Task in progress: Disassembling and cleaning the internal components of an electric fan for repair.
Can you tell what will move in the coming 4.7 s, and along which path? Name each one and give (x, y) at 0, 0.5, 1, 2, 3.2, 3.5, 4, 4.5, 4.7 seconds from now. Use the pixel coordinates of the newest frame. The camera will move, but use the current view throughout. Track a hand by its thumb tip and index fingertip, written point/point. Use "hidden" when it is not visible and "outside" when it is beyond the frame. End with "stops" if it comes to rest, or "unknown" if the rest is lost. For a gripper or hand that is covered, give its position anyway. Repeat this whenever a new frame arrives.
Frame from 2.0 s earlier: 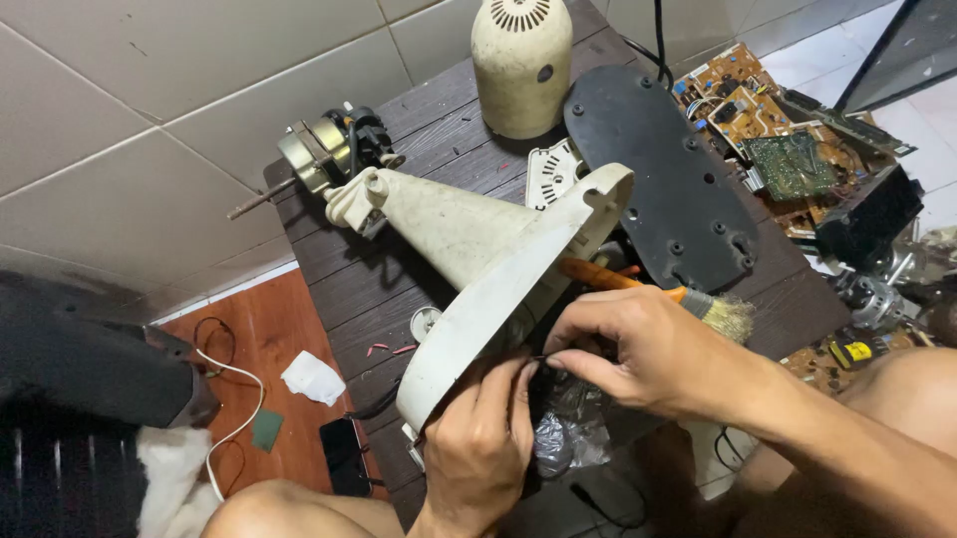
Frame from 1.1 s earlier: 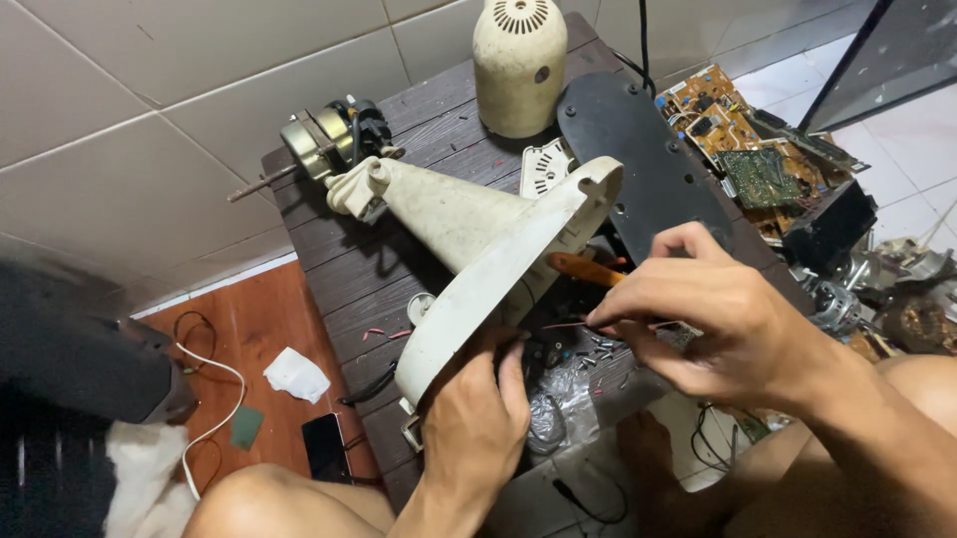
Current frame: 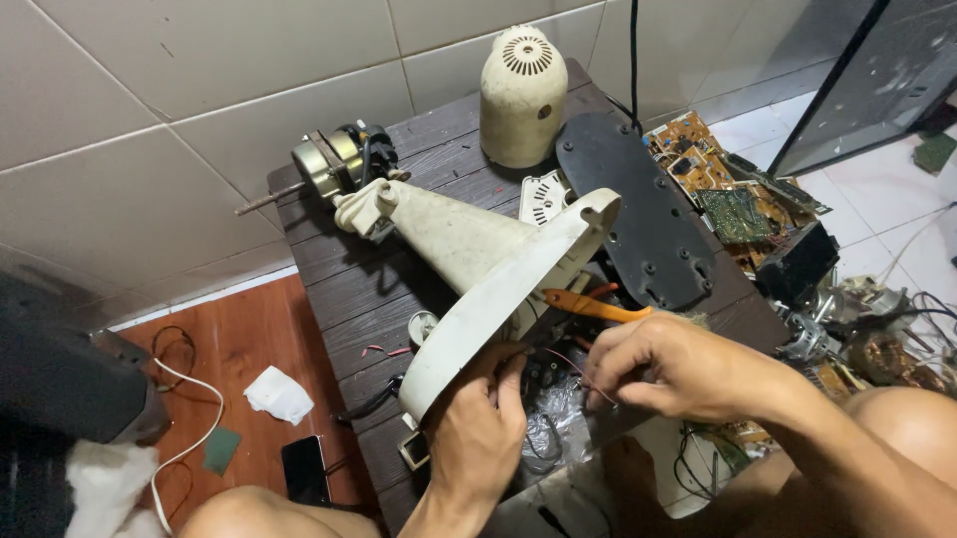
orange-handled cutting pliers: (586, 321) (572, 323) (566, 331) (570, 343) (539, 362) stops
black rotary switch with wires: (534, 372) (527, 371) (524, 374) hidden (515, 373) stops
left hand: (513, 364)/(515, 347) (509, 364)/(508, 348) (503, 366)/(498, 346) (489, 364)/(486, 340) (498, 361)/(491, 335) (496, 360)/(493, 346) stops
right hand: (635, 401)/(604, 411) (595, 362)/(604, 345) (570, 360)/(594, 341) (648, 361)/(641, 339) (555, 384)/(558, 351) (554, 381)/(558, 353) (552, 382)/(557, 356) (553, 380)/(559, 364) (556, 381)/(558, 367)

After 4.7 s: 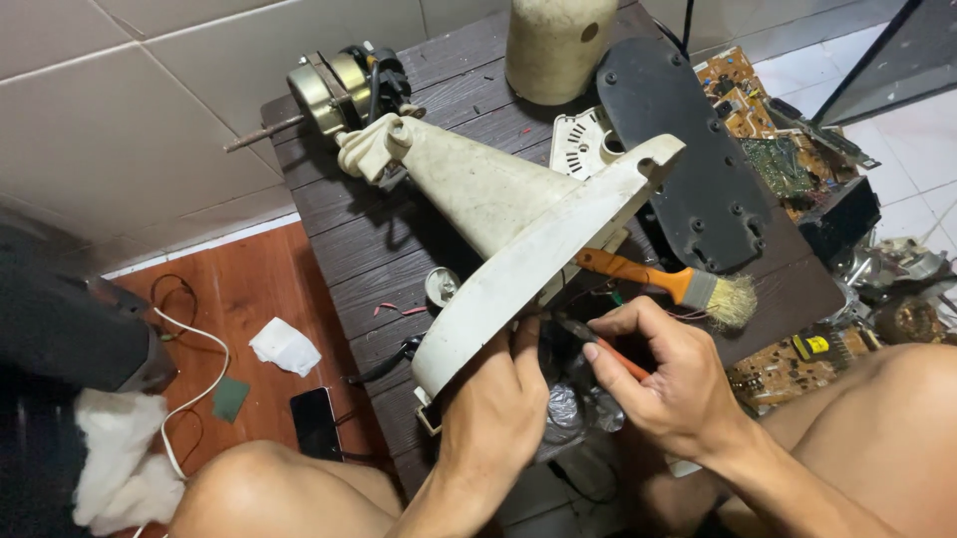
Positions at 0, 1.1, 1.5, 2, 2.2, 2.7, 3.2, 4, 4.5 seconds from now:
orange-handled cutting pliers: (606, 348) (610, 344) (611, 346) (616, 333) (609, 350) (694, 337) (631, 278) (637, 250) hidden
left hand: (529, 329)/(523, 311) (530, 330)/(524, 311) (533, 331)/(526, 313) (532, 333)/(528, 313) (534, 329)/(530, 306) (525, 331)/(521, 318) (514, 353)/(503, 308) (513, 343)/(502, 308) (514, 341)/(501, 310)
right hand: (597, 355)/(600, 338) (599, 353)/(609, 322) (602, 353)/(605, 331) (600, 342)/(596, 287) (598, 353)/(589, 325) (670, 357)/(651, 312) (604, 301)/(596, 282) (600, 300)/(584, 293) (590, 295)/(585, 290)

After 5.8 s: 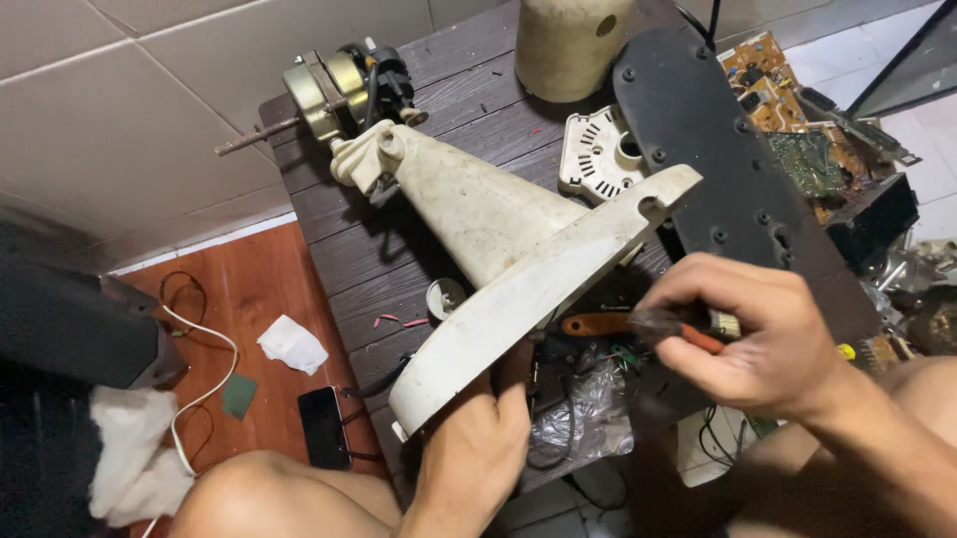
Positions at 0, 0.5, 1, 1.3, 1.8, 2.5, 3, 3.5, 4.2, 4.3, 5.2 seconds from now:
cream fan base with neck and motor: (511, 262) (515, 267) (511, 261) (513, 263) (515, 262) (516, 261) (527, 266) (552, 272) (534, 264) stops
orange-handled cutting pliers: (680, 329) (615, 362) (581, 376) (593, 376) (595, 383) (687, 367) (909, 336) outside (910, 363) (862, 376) (922, 384)
small green circuit board with red wires: (630, 357) hidden hidden hidden hidden hidden (788, 298) outside hidden hidden hidden
black rotary switch with wires: (544, 366) (544, 377) hidden hidden hidden (547, 362) (525, 380) stops
left hand: (512, 381)/(492, 333) (525, 362)/(509, 321) (515, 386)/(507, 385) (521, 364)/(513, 323) (519, 375)/(510, 331) (516, 371)/(502, 437) (537, 396)/(498, 443) (485, 483)/(448, 482) (457, 375)/(402, 308) (459, 370)/(402, 303) (449, 369)/(417, 314)
right hand: (664, 340)/(652, 316) (592, 367)/(591, 350) (579, 369)/(582, 352) (585, 377)/(586, 346) (584, 385)/(577, 353) (666, 372)/(644, 327) (803, 331)/(793, 309) outside (862, 350)/(851, 358) (843, 384)/(826, 359) (868, 367)/(912, 365)

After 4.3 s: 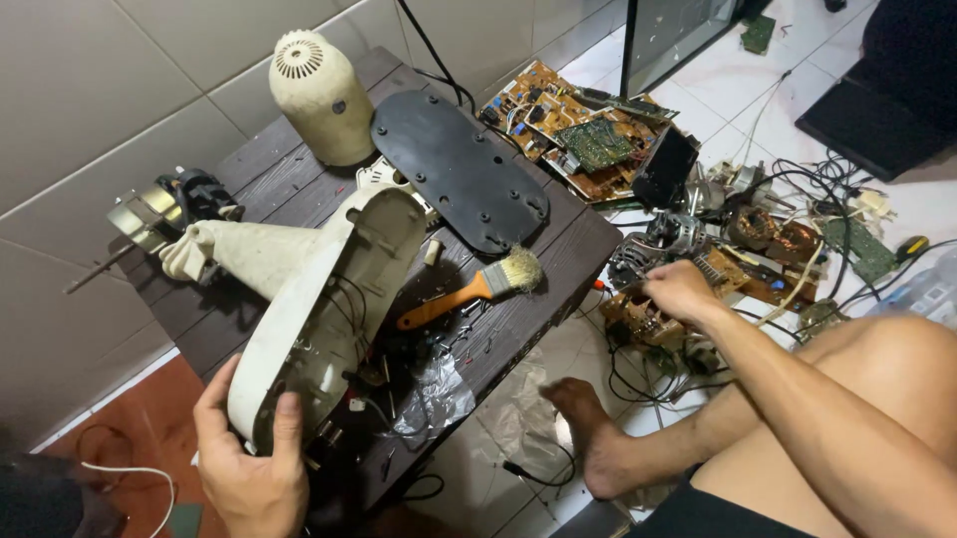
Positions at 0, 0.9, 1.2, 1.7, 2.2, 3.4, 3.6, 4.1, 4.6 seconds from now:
cream fan base with neck and motor: (307, 299) (309, 295) (302, 312) (281, 341) (216, 322) (167, 283) (173, 284) (182, 287) (187, 275)
orange-handled cutting pliers: (652, 285) (674, 275) (581, 267) (582, 292) (539, 350) (314, 329) stops
black rotary switch with wires: (368, 374) (368, 374) (368, 374) (368, 374) (368, 374) (383, 367) (396, 349) (404, 309) (317, 358)
left hand: (294, 399)/(236, 366) (292, 402)/(256, 371) (293, 417)/(260, 375) (264, 452)/(238, 399) (104, 397)/(88, 361) (138, 394)/(121, 363) (147, 394)/(130, 365) (152, 396)/(141, 366) (157, 397)/(170, 357)
right hand: (654, 297)/(643, 283) (653, 278)/(683, 264) (585, 279)/(569, 222) (577, 297)/(569, 272) (506, 338)/(495, 324) (366, 402)/(321, 355) (378, 381)/(338, 330) (388, 365)/(361, 309) (267, 407)/(254, 355)

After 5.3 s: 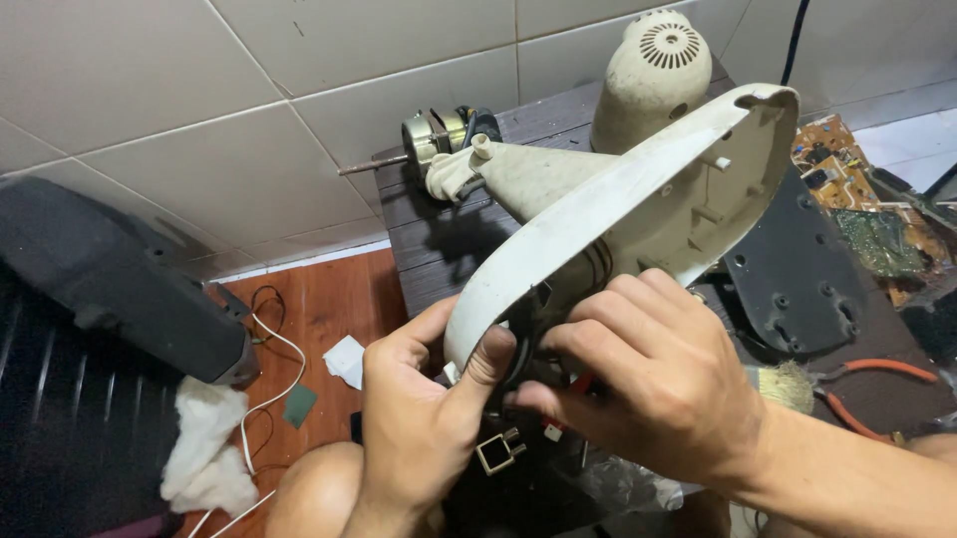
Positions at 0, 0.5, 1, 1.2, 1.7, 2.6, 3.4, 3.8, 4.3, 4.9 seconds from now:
cream fan base with neck and motor: (603, 224) (602, 225) (605, 224) (606, 223) (605, 227) (614, 236) (612, 233) (609, 229) (609, 225) (599, 243)
black rotary switch with wires: (531, 356) (521, 358) (524, 352) (528, 353) (532, 357) (536, 365) (521, 359) (520, 354) (582, 361) (760, 404)
left hand: (511, 341)/(505, 306) (517, 342)/(506, 303) (516, 341)/(505, 299) (514, 340)/(504, 302) (518, 341)/(507, 301) (493, 420)/(508, 304) (502, 405)/(506, 297) (492, 411)/(503, 287) (499, 385)/(485, 280) (471, 370)/(471, 287)
right hand: (522, 391)/(554, 348) (544, 379)/(561, 352) (549, 378)/(572, 313) (555, 376)/(568, 316) (562, 386)/(575, 328) (566, 387)/(569, 329) (566, 378)/(568, 305) (567, 379)/(564, 298) (605, 391)/(580, 316) (720, 374)/(695, 315)

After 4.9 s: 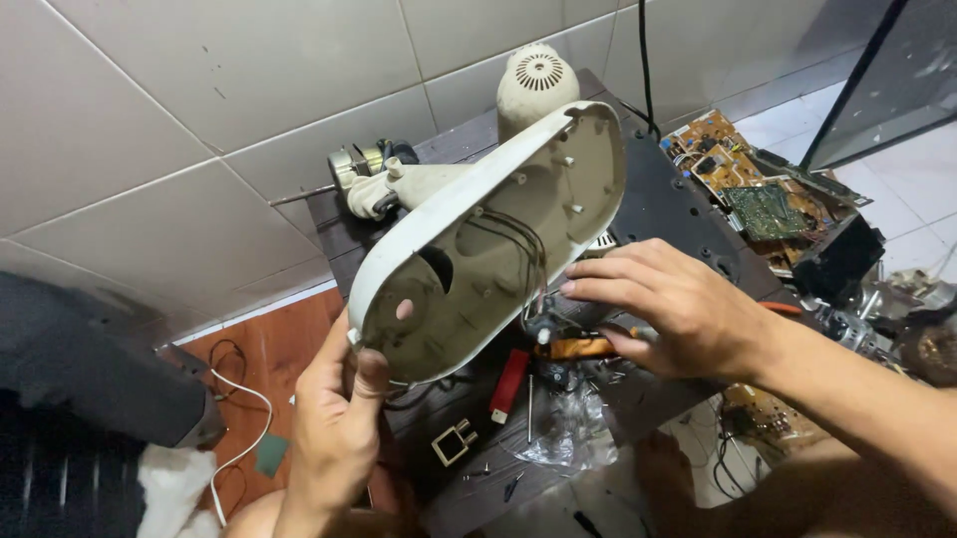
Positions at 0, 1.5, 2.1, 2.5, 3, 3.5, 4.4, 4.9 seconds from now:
cream fan base with neck and motor: (478, 239) (490, 224) (494, 232) (487, 235) (477, 232) (479, 239) (494, 224) (501, 216)
orange-handled paintbrush: (598, 347) (518, 347) (529, 324) (523, 320) (521, 351) (521, 370) (521, 352) (533, 279)
left hand: (381, 356)/(386, 294) (388, 341)/(386, 272) (382, 351)/(375, 283) (372, 351)/(371, 280) (396, 353)/(381, 278) (407, 359)/(387, 289) (383, 351)/(381, 283) (370, 340)/(366, 284)
right hand: (611, 333)/(572, 286) (502, 425)/(477, 385) (501, 366)/(483, 316) (522, 376)/(490, 354) (504, 408)/(474, 395) (490, 435)/(462, 437) (496, 419)/(473, 393) (527, 301)/(511, 295)

